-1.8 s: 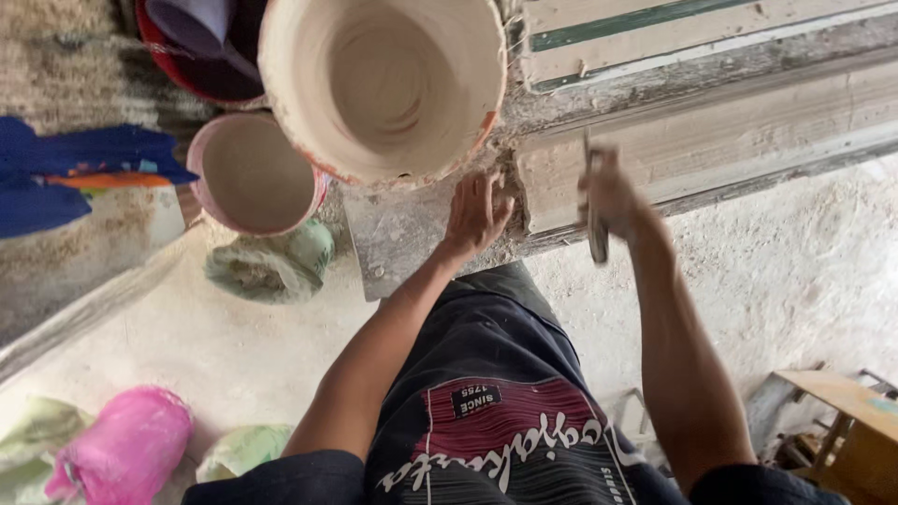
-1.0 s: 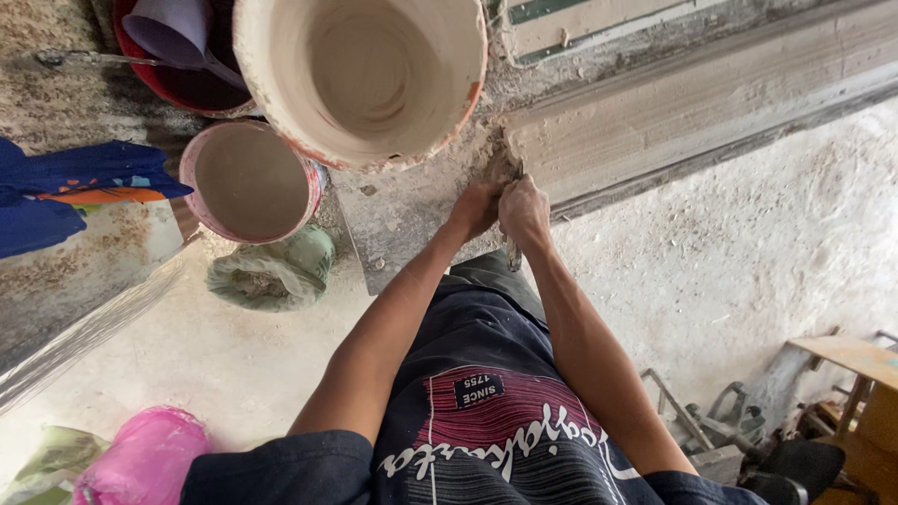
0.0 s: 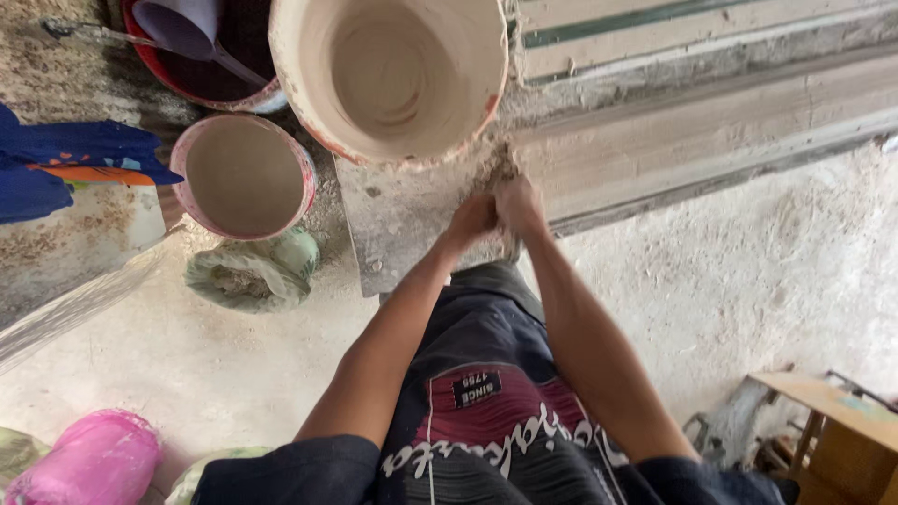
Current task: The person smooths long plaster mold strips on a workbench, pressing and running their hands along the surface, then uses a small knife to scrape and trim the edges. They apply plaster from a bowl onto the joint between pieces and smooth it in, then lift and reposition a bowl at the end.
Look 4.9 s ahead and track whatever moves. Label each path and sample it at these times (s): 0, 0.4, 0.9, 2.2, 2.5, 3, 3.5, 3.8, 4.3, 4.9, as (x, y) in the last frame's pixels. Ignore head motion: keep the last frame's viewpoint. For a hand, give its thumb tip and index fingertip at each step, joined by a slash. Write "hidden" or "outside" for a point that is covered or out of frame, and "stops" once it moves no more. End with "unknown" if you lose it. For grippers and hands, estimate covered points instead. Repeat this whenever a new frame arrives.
small metal putty knife: (511, 213) (522, 222) (528, 193) (492, 232) (495, 282) (493, 264) (482, 250) (477, 226) (486, 241) (509, 199)
left hand: (511, 214)/(508, 215) (510, 209)/(506, 213) (512, 211)/(503, 216) (493, 191)/(505, 187) (498, 183)/(505, 185) (481, 136)/(486, 126) (473, 119)/(476, 104) (461, 135)/(462, 110) (460, 152)/(463, 117) (516, 128)/(485, 70)
right hand: (495, 179)/(501, 189) (505, 177)/(506, 192) (493, 160)/(504, 168) (480, 260)/(488, 236) (483, 281)/(491, 255) (486, 267)/(490, 243) (477, 259)/(481, 239) (473, 238)/(477, 214) (474, 248)/(485, 218) (525, 225)/(525, 209)

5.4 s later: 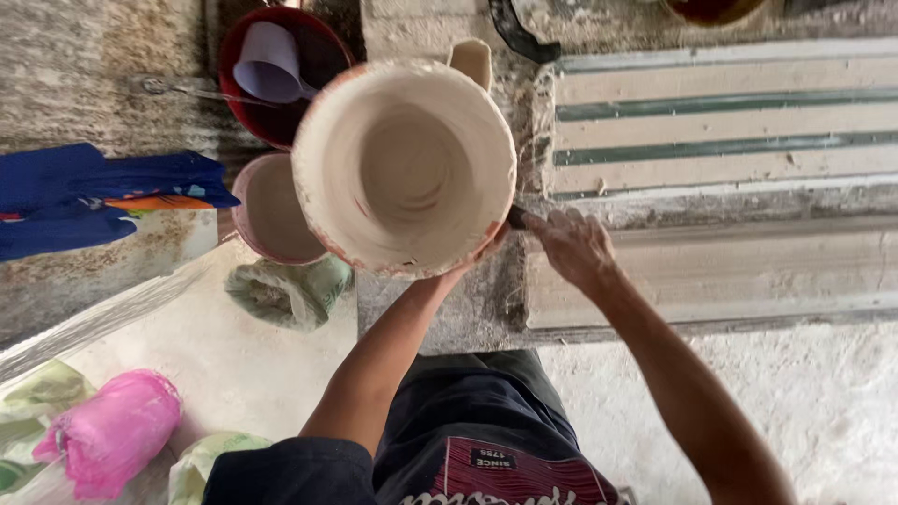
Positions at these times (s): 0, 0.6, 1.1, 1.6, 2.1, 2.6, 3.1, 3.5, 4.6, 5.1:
small metal putty knife: (522, 219) (560, 343) (538, 408) (523, 422) (550, 382) (543, 358) (579, 365) (542, 344) (637, 344) (492, 366)
left hand: (464, 191)/(494, 176) (505, 265)/(522, 250) (479, 297)/(496, 251) (485, 322)/(491, 307) (482, 318)/(488, 304) (299, 338)/(287, 330) (366, 331)/(363, 324) (402, 319)/(399, 304) (533, 311)/(544, 265) (541, 309)/(549, 265)
right hand: (563, 231)/(546, 222) (561, 376)/(573, 352) (529, 436)/(543, 418) (517, 454)/(530, 434) (550, 413)/(560, 391) (545, 388)/(555, 371) (595, 352)/(585, 346) (557, 337)/(548, 328) (665, 330)/(641, 325) (528, 355)/(530, 337)

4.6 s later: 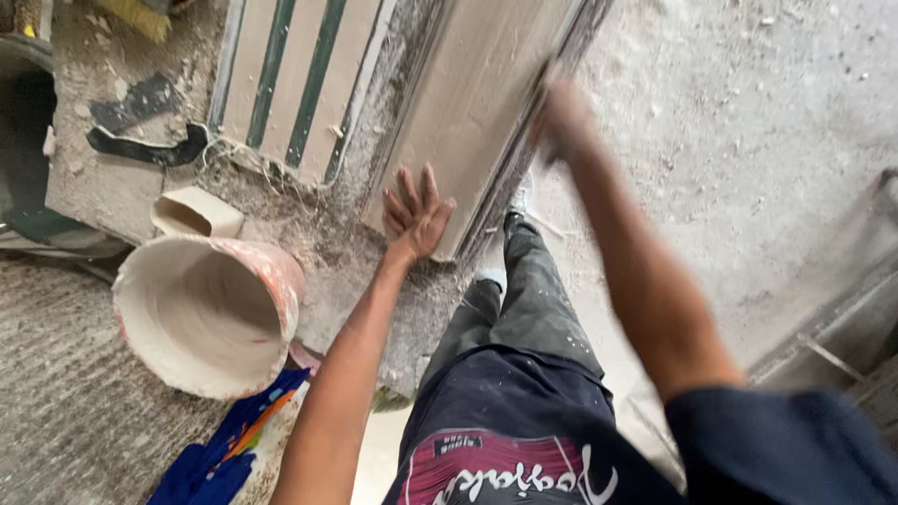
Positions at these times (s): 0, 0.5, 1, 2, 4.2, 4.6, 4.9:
small metal putty knife: (544, 112) (464, 280) (464, 252) outside outside outside outside
left hand: (456, 202)/(426, 164) (451, 198)/(424, 160) (453, 199)/(422, 162) (516, 37)/outside outside outside outside
right hand: (541, 71)/(527, 95) (471, 243)/(472, 224) (467, 229)/(474, 214) outside outside outside outside

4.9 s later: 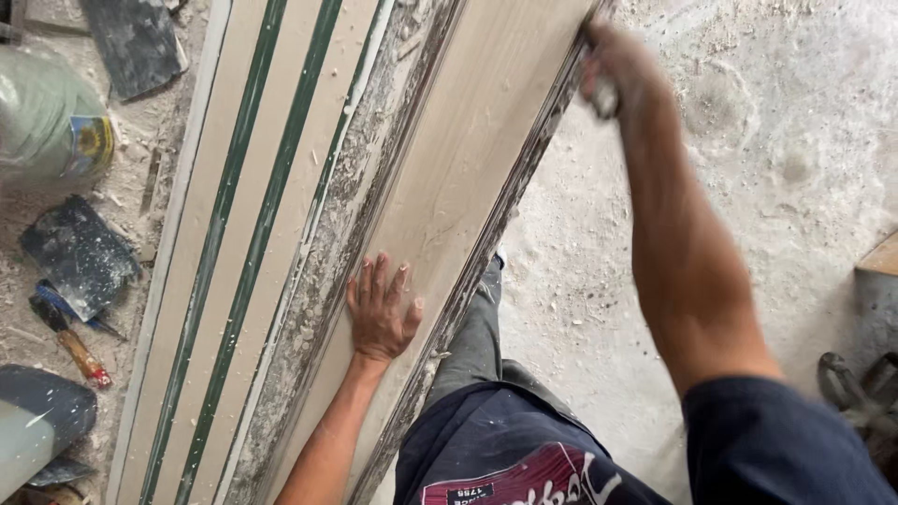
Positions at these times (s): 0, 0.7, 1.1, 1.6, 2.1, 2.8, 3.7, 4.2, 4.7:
small metal putty knife: (599, 77) (558, 114) (580, 69) outside outside outside outside outside outside
left hand: (416, 301)/(402, 264) (517, 102)/(495, 53) (514, 115)/(493, 66) outside outside outside outside outside outside
right hand: (583, 21)/(565, 52) (558, 58)/(552, 77) outside/(567, 10) outside outside outside outside outside outside

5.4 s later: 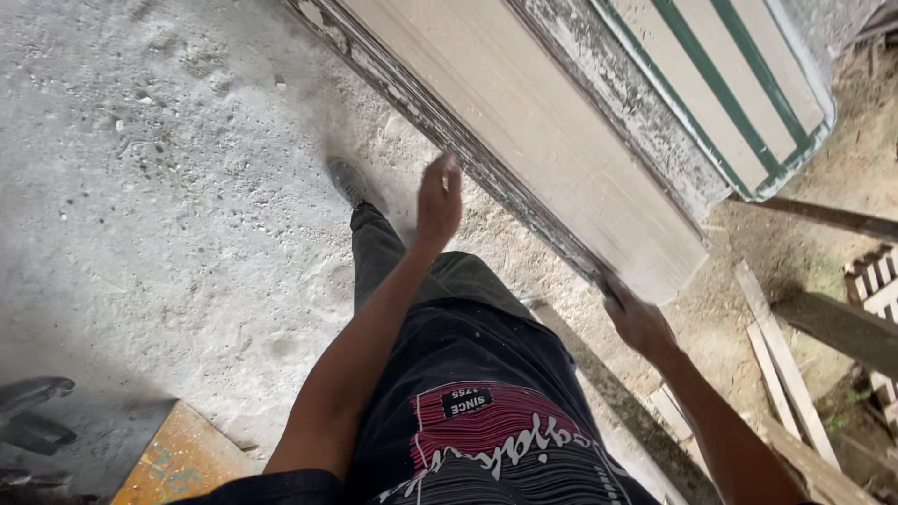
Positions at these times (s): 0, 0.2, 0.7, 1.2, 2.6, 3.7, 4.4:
small metal putty knife: (609, 288) (579, 256) (405, 83) outside outside (520, 267) (650, 274)
left hand: (452, 168)/(449, 153) (481, 177)/(478, 162) (336, 2)/outside outside outside (451, 56)/(454, 22) (484, 113)/(485, 88)
right hand: (597, 294)/(603, 265) (581, 272)/(585, 249) (349, 42)/(350, 21) outside outside (512, 258)/(520, 244) (617, 254)/(624, 233)

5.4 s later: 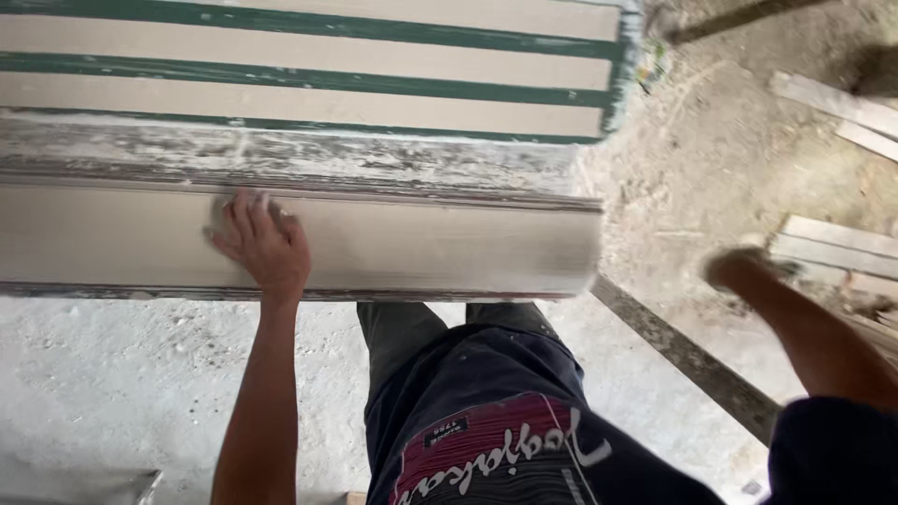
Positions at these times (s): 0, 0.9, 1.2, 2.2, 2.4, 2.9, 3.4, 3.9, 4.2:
small metal putty knife: (751, 267) (550, 139) (612, 181) (542, 156) (570, 181) (489, 190) (487, 180) (331, 174) (91, 158)
left hand: (285, 217)/(264, 197) (325, 210)/(258, 220) (331, 207)/(268, 213) (333, 203)/(274, 213) (301, 201)/(233, 224) (273, 202)/(208, 229) (269, 200)/(216, 223) (310, 202)/(255, 220) (354, 229)/(315, 213)
right hand: (686, 242)/(686, 229) (551, 179)/(555, 173) (591, 192)/(560, 182) (537, 166)/(533, 154) (528, 185)/(514, 165) (434, 195)/(428, 183) (433, 184)/(433, 178) (273, 180)/(284, 168) (16, 158)/(46, 154)

